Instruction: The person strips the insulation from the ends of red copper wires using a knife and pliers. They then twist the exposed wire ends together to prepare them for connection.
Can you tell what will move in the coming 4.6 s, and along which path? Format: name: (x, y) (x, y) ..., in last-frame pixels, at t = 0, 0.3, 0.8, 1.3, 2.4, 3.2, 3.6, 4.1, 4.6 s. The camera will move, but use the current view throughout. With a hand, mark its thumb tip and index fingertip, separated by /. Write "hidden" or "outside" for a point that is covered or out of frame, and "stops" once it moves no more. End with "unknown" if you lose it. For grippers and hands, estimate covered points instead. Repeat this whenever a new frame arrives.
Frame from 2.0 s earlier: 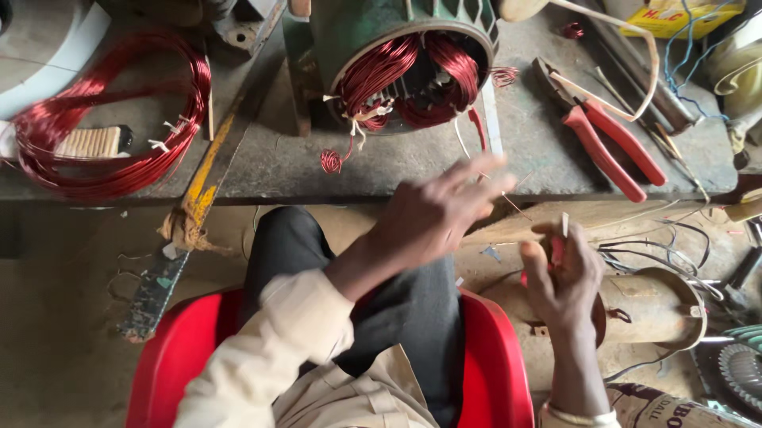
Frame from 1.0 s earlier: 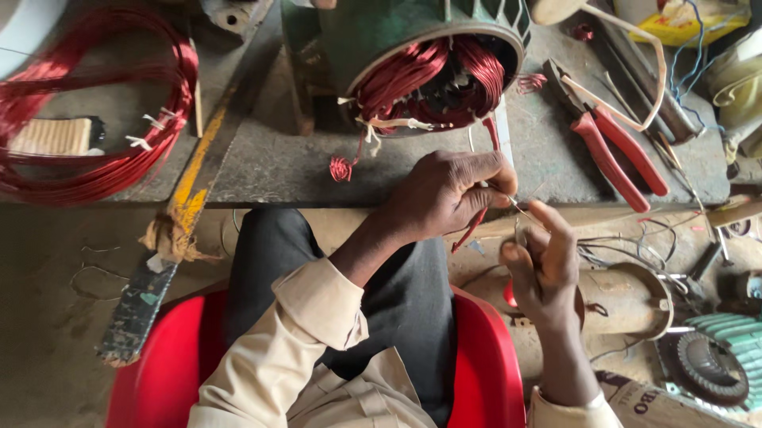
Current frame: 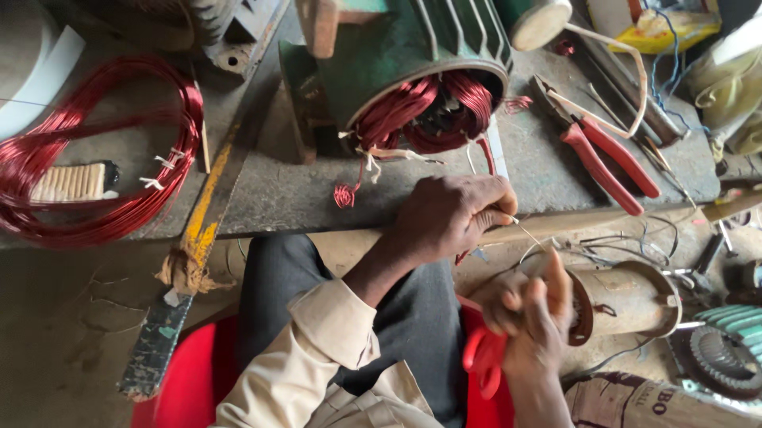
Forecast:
red-handled scissors: (494, 339) (506, 291) (603, 254) (645, 227) (473, 310) (495, 264) (592, 233) (594, 296) (501, 285)
white-sleeved copper lead wire: (497, 209) (489, 206) (483, 208) (483, 212) stops
left hand: (511, 219)/(502, 205) (505, 218)/(495, 204) (498, 221)/(490, 207) (497, 221)/(491, 209) (494, 229)/(485, 214) stops
right hand: (539, 284)/(555, 249) (521, 254)/(527, 233) (518, 255)/(561, 236) (523, 248)/(551, 231) (494, 279)/(521, 240) (492, 239)/(500, 232) (498, 234)/(521, 230) (519, 267)/(546, 257) (464, 271)/(477, 230)

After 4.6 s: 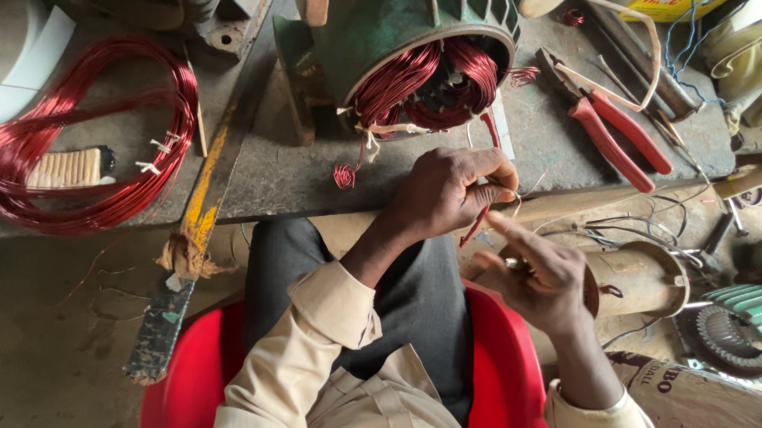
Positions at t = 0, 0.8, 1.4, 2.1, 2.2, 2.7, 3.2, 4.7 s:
red-handled scissors: (522, 264) (627, 241) (562, 226) (534, 272) (553, 290) (503, 315) (521, 247) (531, 265)
right hand: (481, 251)/(496, 206) (563, 224)/(570, 228) (530, 216)/(538, 191) (555, 232)/(556, 209) (594, 260)/(599, 238) (559, 251)/(562, 231) (533, 213)/(543, 201) (453, 270)/(524, 191)

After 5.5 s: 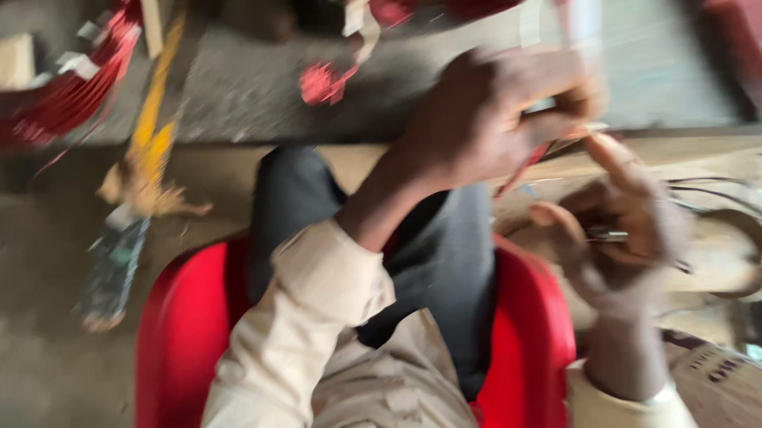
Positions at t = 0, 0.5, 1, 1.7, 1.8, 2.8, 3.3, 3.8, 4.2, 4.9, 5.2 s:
red-handled scissors: (613, 238) (703, 253) hidden hidden hidden (469, 311) (532, 253) (562, 154) (540, 124) (617, 172) (598, 149)
white-sleeved copper lead wire: (560, 109) (569, 110) (559, 54) stops
thin wooden stick: (151, 21) (151, 21) (151, 21) (151, 21) (151, 21) (176, 28) (464, 157) (488, 12) (493, 9) outside outside
left hand: (593, 126)/(588, 95) (575, 134)/(610, 99) (10, 144)/(18, 134) (38, 36)/(30, 17) (34, 32)/(25, 12) (192, 116)/(208, 112) (391, 177)/(382, 141) (227, 321)/(218, 279) (185, 336)/(176, 311) (213, 401)/(201, 388) (232, 386)/(219, 373)
right hand: (526, 212)/(580, 142) (711, 154)/(731, 132) (464, 264)/(473, 239) (453, 239)/(456, 228) (453, 244)/(455, 230) (425, 284)/(429, 265) (452, 222)/(477, 153) (476, 84)/(488, 4) (493, 51)/(507, 71) (509, 65)/(514, 7) (509, 50)/outside

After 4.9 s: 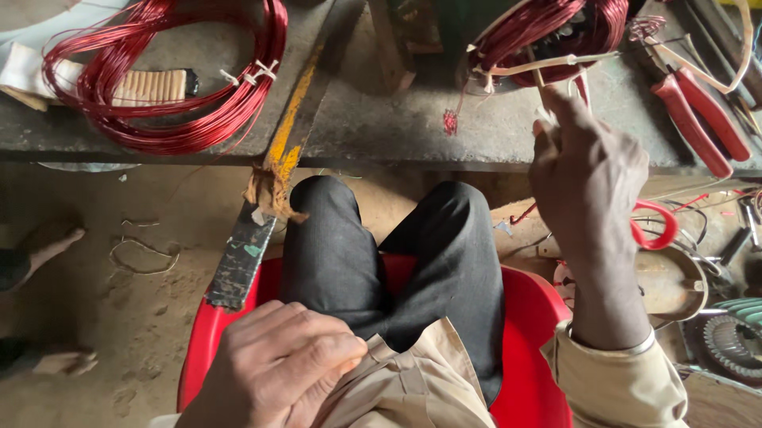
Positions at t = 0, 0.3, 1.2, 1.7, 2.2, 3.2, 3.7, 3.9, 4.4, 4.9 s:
red-handled scissors: (619, 196) (605, 181) (625, 269) (679, 112) (717, 260) (583, 250) (592, 273) (595, 288) (616, 223) (754, 195)
white-sleeved copper lead wire: (581, 101) (581, 101) (581, 101) (581, 101) (605, 136) (592, 156) (587, 153) (590, 156) (587, 157) (583, 153)
thin wooden stick: (539, 83) (534, 75) (544, 140) (638, 8) (632, 39) stops
left hand: (359, 359)/(357, 345) (371, 348)/(365, 335) (375, 338)/(370, 322) (514, 298)/(526, 282) (613, 160)/(624, 145) (600, 165)/(602, 155) (597, 162)/(595, 152) (594, 165)/(595, 155) (597, 168)/(598, 157) (594, 165)/(592, 154)
right hand: (544, 127)/(548, 93) (543, 118)/(537, 82) (563, 225)/(565, 181) (640, 44)/(659, 30) outside (593, 248)/(570, 225) (686, 237)/(635, 232) (627, 252)/(644, 226) (620, 202)/(622, 201) (641, 213)/(675, 194)

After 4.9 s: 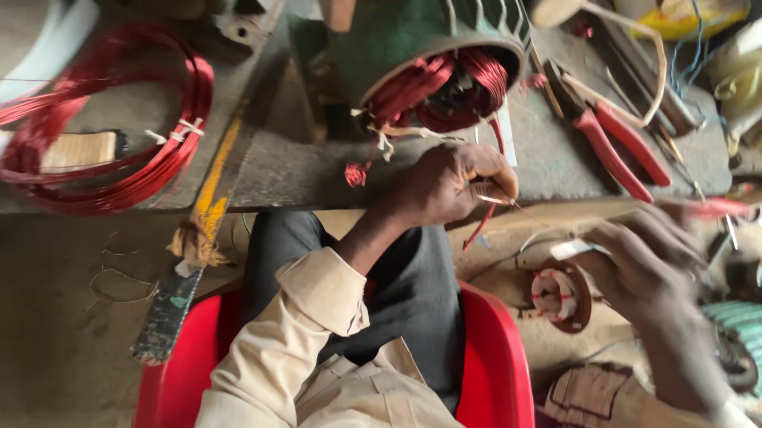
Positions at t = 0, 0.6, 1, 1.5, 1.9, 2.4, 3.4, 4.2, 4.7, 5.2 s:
red-handled scissors: (649, 226) (699, 190) (683, 195) (530, 291) (479, 250) (522, 234) (504, 271) (506, 228) (570, 233) (654, 196)
white-sleeved copper lead wire: (494, 189) (494, 189) (492, 188) (488, 195) (480, 196) (480, 197) (488, 193) (485, 195) stops
right hand: (557, 242)/(583, 224) (566, 216)/(592, 240) (563, 224)/(581, 232) (538, 249)/(524, 252) (508, 215)/(484, 228) (500, 221)/(504, 223) (466, 255)/(512, 200) (509, 211)/(500, 224) (495, 223)/(518, 223) (563, 212)/(550, 212)

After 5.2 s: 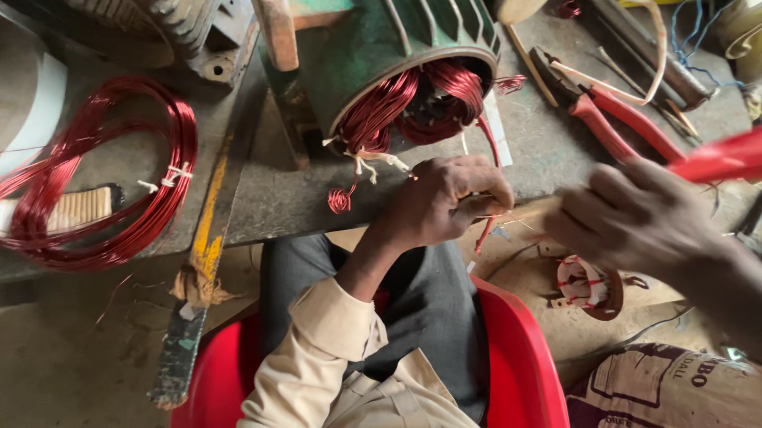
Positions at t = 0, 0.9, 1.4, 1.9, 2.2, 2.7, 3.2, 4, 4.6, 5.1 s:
red-handled scissors: (673, 176) (532, 315) (511, 273) (499, 286) (602, 290) (578, 276) (657, 229) (655, 196) (501, 263) (496, 271)
left hand: (501, 207)/(502, 201) (500, 204)/(498, 195) (500, 203)/(495, 193) (505, 203)/(494, 194) (503, 201)/(498, 193) (505, 203)/(499, 191) (508, 208)/(504, 198) (499, 200)/(503, 193) (496, 193)/(503, 188) (502, 204)/(492, 196)
right hand: (575, 202)/(559, 205) (541, 269)/(547, 227) (511, 246)/(507, 205) (513, 252)/(518, 214) (631, 254)/(642, 225) (612, 243)/(612, 224) (549, 235)/(570, 222) (533, 229)/(538, 224) (505, 230)/(515, 190) (514, 219)/(518, 191)

